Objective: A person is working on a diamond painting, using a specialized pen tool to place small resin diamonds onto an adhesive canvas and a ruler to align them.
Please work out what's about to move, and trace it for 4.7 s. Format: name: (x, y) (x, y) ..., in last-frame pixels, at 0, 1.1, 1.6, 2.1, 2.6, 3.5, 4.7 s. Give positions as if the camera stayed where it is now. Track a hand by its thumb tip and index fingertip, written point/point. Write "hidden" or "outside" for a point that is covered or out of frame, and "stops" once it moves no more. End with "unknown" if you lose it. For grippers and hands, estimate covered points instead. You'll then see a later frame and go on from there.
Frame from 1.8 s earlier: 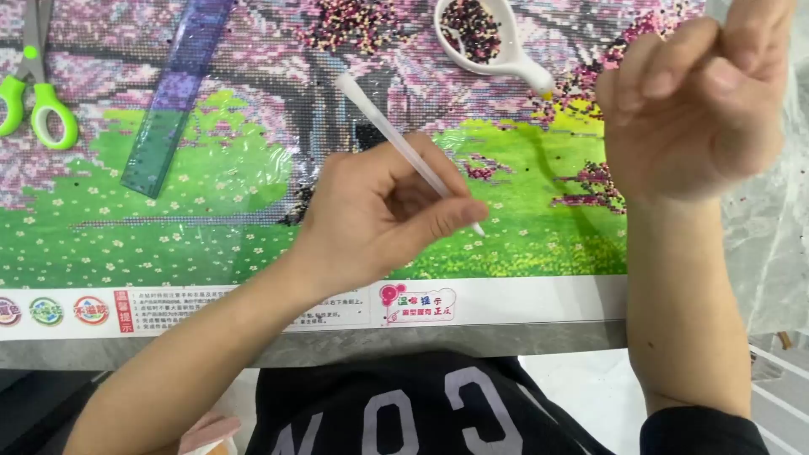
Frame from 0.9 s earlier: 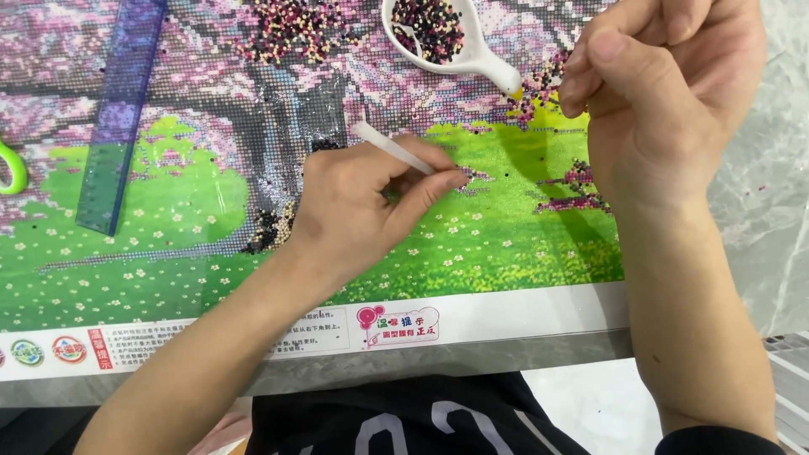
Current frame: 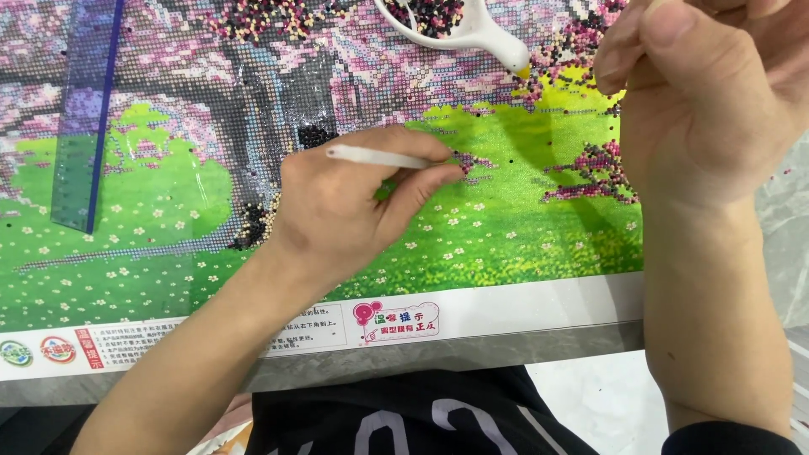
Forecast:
translucent white diamond painting pen: (389, 159) (345, 107) (147, 103) (156, 147) stops
transparent blue ruler: (87, 86) (87, 86) (87, 86) (75, 41) (365, 54) (447, 170) (438, 196)
white ceramic spoon holding beads: (447, 18) (447, 18) (444, 6) outside outside stops
left hand: (458, 173)/(445, 160) (427, 148)/(422, 143) (178, 178)/(139, 161) (75, 95)/(23, 54) (239, 214)/(235, 165) (379, 244)/(407, 231) (417, 222)/(407, 215)
right hand: (661, 17)/outside (436, 170)/(517, 124) (466, 149)/(524, 121) (478, 100)/(533, 97) outside (469, 101)/(543, 64) (475, 110)/(546, 66)

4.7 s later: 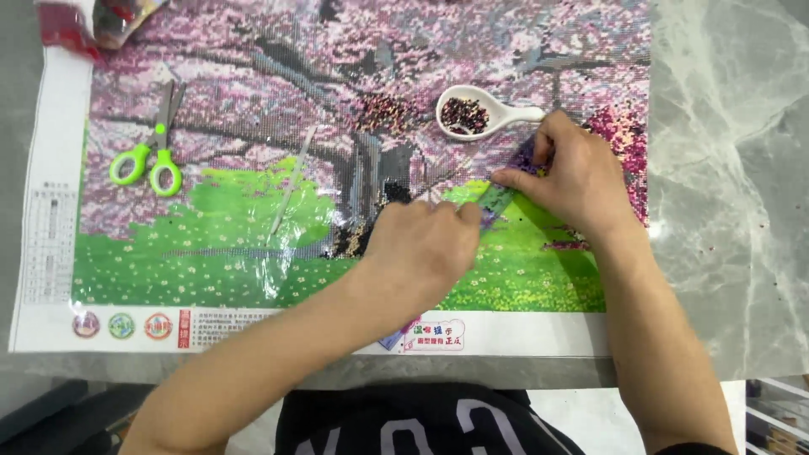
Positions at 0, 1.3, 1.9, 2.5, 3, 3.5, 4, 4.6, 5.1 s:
translucent white diamond painting pen: (293, 179) (293, 179) (387, 210) (434, 223) (405, 183) (437, 195) (446, 207) (428, 190) (420, 182)
transparent blue ruler: (475, 225) (244, 117) (241, 150) stops
left hand: (458, 245)/(452, 239) (288, 163)/(250, 159) (416, 230)/(417, 211) (447, 242)/(454, 227) (419, 200)/(425, 177) (443, 215)/(433, 209) (451, 221)/(448, 213) (445, 210)/(440, 192) (437, 200)/(430, 185)
right hand: (498, 181)/(543, 159) (516, 167)/(509, 177) (467, 241)/(464, 218) (467, 253)/(466, 240) (463, 240)/(459, 225) (478, 227)/(475, 235) (481, 219)/(468, 221) (476, 210)/(487, 205) (459, 239)/(477, 230)

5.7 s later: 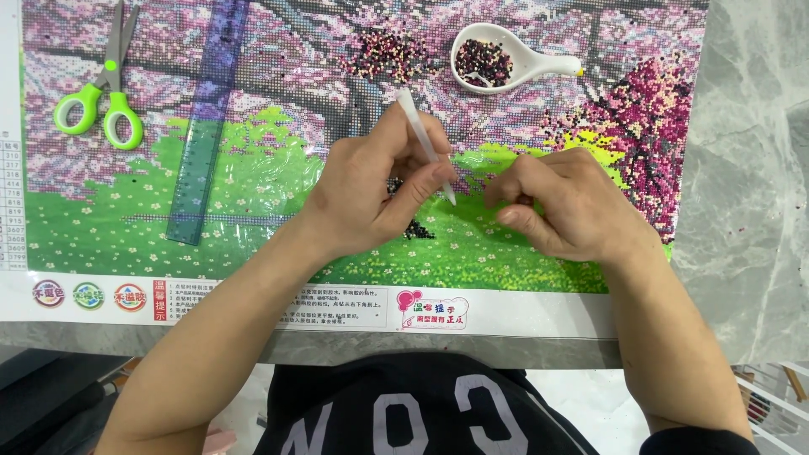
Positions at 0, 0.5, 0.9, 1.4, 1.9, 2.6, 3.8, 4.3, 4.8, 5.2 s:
translucent white diamond painting pen: (427, 145) (428, 145) (428, 145) (428, 145) (416, 135) (395, 119) (386, 121) (389, 127) (393, 156) (414, 292)
left hand: (448, 169)/(442, 149) (449, 169)/(442, 149) (449, 169)/(441, 150) (449, 170)/(440, 150) (440, 155)/(435, 144) (422, 138)/(415, 123) (414, 139)/(411, 125) (413, 150)/(411, 130) (430, 176)/(423, 163) (459, 296)/(470, 292)
right hand: (505, 218)/(509, 201) (509, 211)/(507, 214) (477, 225)/(522, 219) (477, 213)/(487, 213) (477, 208)/(504, 204) (476, 209)/(517, 203) (511, 229)/(589, 185) (582, 250)/(631, 177) (586, 269)/(642, 179) (560, 269)/(622, 180)

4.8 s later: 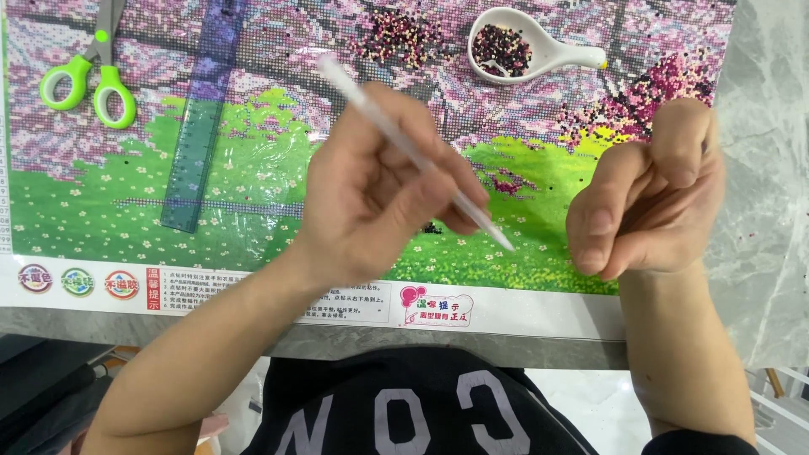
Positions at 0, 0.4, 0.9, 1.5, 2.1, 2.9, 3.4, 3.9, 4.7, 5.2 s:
translucent white diamond painting pen: (415, 152) (435, 301) (438, 265) (448, 240) (468, 227) (477, 222) (454, 151) (473, 164) (474, 177) (477, 182)
left hand: (454, 174)/(447, 161) (484, 309)/(494, 303) (479, 282)/(490, 277) (489, 266)/(474, 241) (498, 256)/(485, 223) (504, 254)/(496, 221) (486, 171)/(479, 158) (492, 175)/(489, 165) (499, 184)/(491, 171) (501, 192)/(496, 178)
right hand: (606, 276)/(672, 185) (579, 275)/(652, 185) (589, 286)/(652, 188) (583, 292)/(638, 193) (585, 310)/(613, 195) (672, 279)/(641, 181) (733, 95)/(691, 131) (728, 95)/(692, 129) (688, 103)/(652, 125) (576, 132)/(556, 125)

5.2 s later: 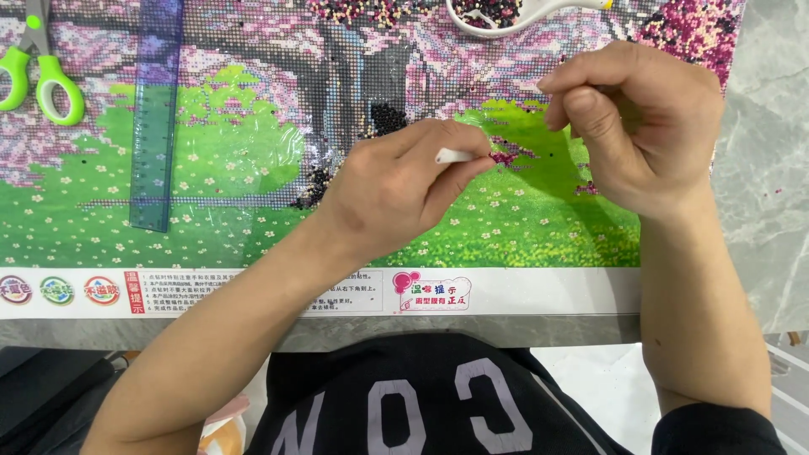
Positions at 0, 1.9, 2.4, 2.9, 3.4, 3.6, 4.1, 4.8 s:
translucent white diamond painting pen: (461, 157) (386, 109) (394, 159) (409, 163) (407, 156) (404, 144) (417, 154) (388, 104)
left hand: (489, 166)/(482, 151) (431, 115)/(430, 115) (441, 179)/(441, 155) (450, 187)/(461, 159) (449, 176)/(441, 153) (447, 161)/(435, 148) (447, 165)/(431, 153) (387, 99)/(387, 98)

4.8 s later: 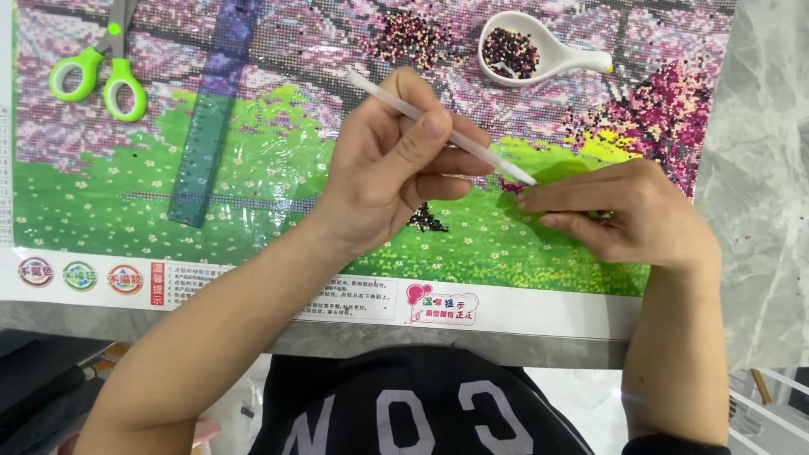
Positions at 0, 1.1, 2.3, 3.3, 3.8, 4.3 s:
translucent white diamond painting pen: (441, 129) (446, 137) (459, 204) (461, 199) (443, 184) (398, 149)
left hand: (443, 124)/(440, 124) (454, 136)/(447, 135) (490, 208)/(507, 196) (496, 202)/(509, 190) (478, 186)/(490, 174) (441, 151)/(442, 131)
right hand: (543, 223)/(524, 204) (521, 231)/(498, 216) (662, 133)/(634, 165) (653, 137)/(625, 168) (658, 137)/(630, 167) (569, 162)/(544, 166)

